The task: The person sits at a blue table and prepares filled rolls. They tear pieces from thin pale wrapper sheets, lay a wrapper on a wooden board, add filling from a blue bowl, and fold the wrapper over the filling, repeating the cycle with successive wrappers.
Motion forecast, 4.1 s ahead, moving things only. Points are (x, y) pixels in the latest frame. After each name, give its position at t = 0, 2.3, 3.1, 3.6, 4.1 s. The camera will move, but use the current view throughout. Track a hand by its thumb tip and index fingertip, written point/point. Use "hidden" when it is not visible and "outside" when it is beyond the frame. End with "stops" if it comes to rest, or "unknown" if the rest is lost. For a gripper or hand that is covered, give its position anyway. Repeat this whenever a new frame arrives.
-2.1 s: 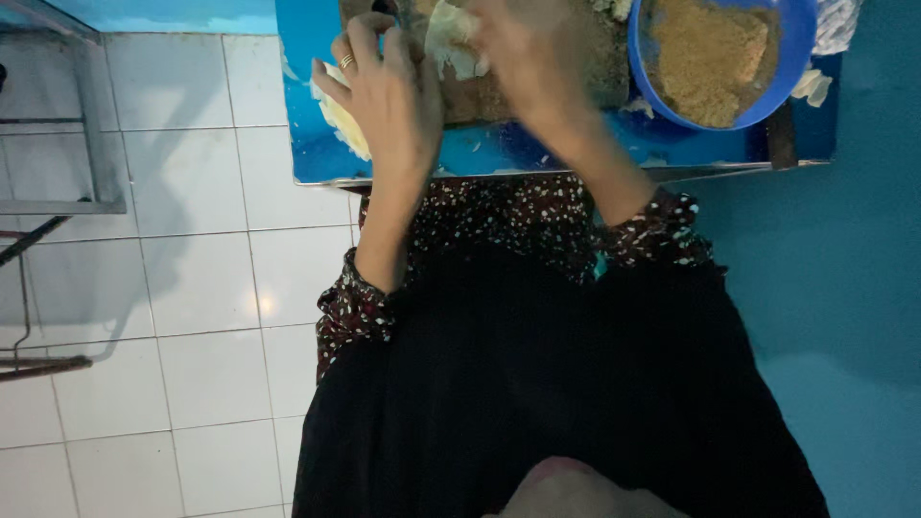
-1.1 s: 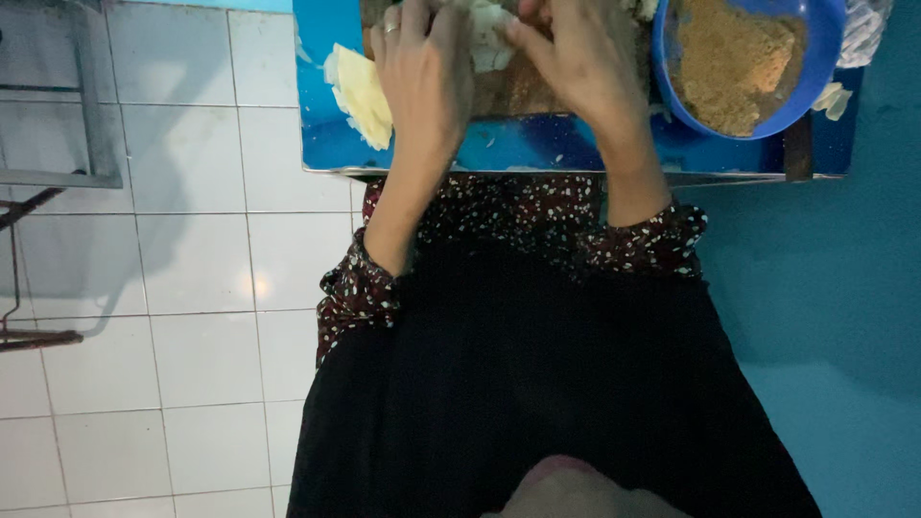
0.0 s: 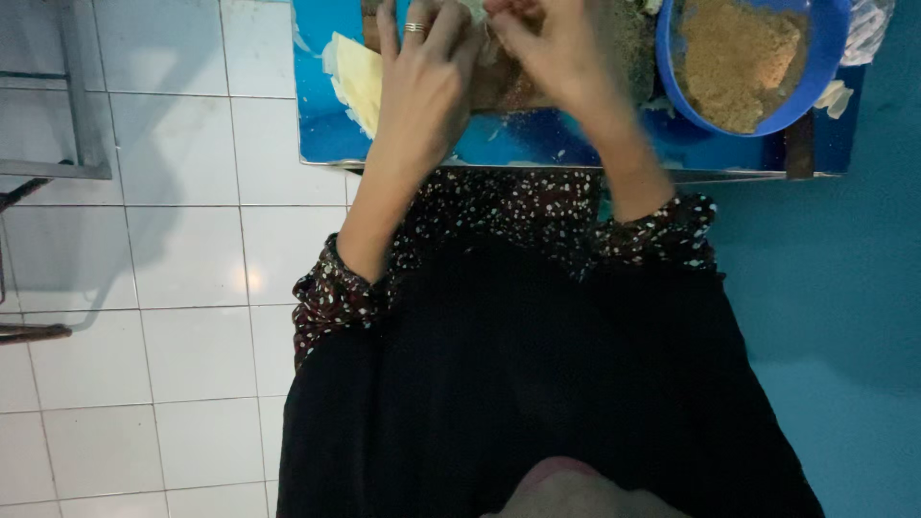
left hand: (451, 71)/(468, 30) (448, 33)/(448, 15) (437, 55)/(453, 26) (449, 67)/(456, 34) (453, 70)/(461, 27)
right hand: (496, 20)/(497, 1) (480, 33)/(485, 30) (491, 38)/(491, 37) unknown

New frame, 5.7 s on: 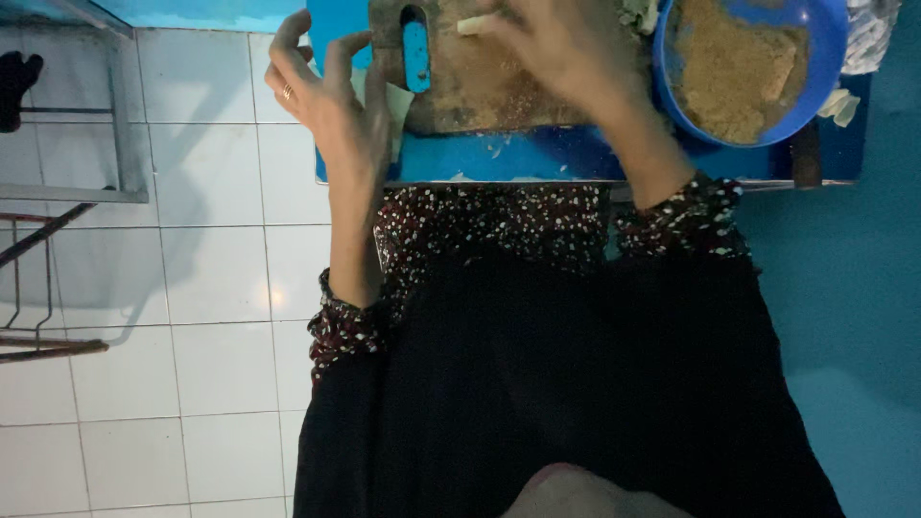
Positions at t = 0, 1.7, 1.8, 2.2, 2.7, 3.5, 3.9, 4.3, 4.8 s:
stack of pale wrapper sheets: (389, 109) (389, 109) (380, 113) (384, 134) (576, 33) (498, 77) (491, 76) (496, 90) (493, 109)
left hand: (380, 53)/(367, 33) (383, 96)/(341, 38) (363, 100)/(336, 63) (346, 98)/(340, 87) (351, 97)/(334, 68) (453, 89)/(465, 87) (463, 97)/(475, 91) (478, 107)/(486, 111) (472, 108)/(473, 114)

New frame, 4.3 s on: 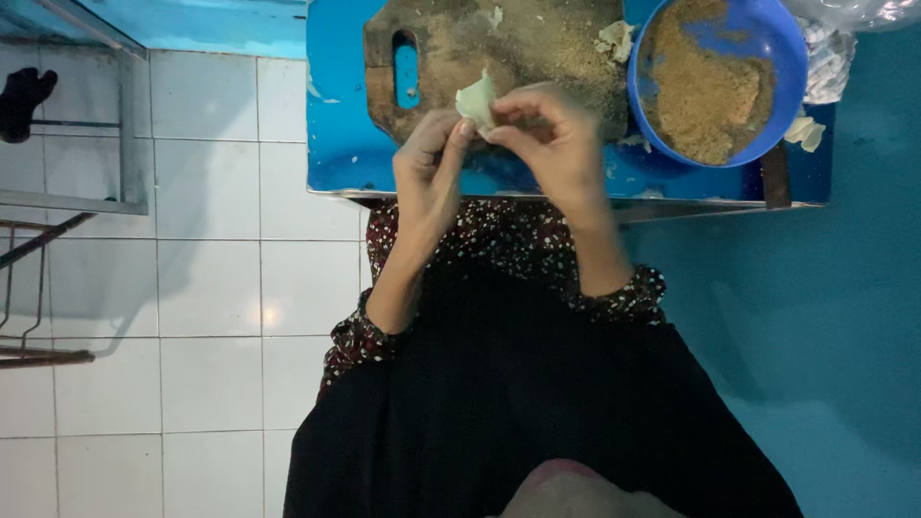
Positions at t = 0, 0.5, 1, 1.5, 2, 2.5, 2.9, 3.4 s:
stack of pale wrapper sheets: (476, 104) (468, 120) (396, 115) (443, 118) (445, 127) (389, 129) (412, 128) (483, 111)
pale wrapper piece: hidden hidden hidden hidden (503, 95) (480, 77) stops
left hand: (468, 126)/(475, 130) (463, 128)/(463, 133) (375, 122)/(380, 125) (417, 137)/(441, 124) (428, 131)/(429, 137) (367, 129)/(367, 137) (392, 129)/(392, 138) (457, 104)/(433, 115)
right hand: (492, 131)/(499, 105) (497, 124)/(497, 119) (493, 84)/(497, 74) (467, 132)/(467, 112) (528, 102)/(525, 93) (490, 97)/(499, 95) (483, 117)/(487, 88) (496, 109)/(506, 51)

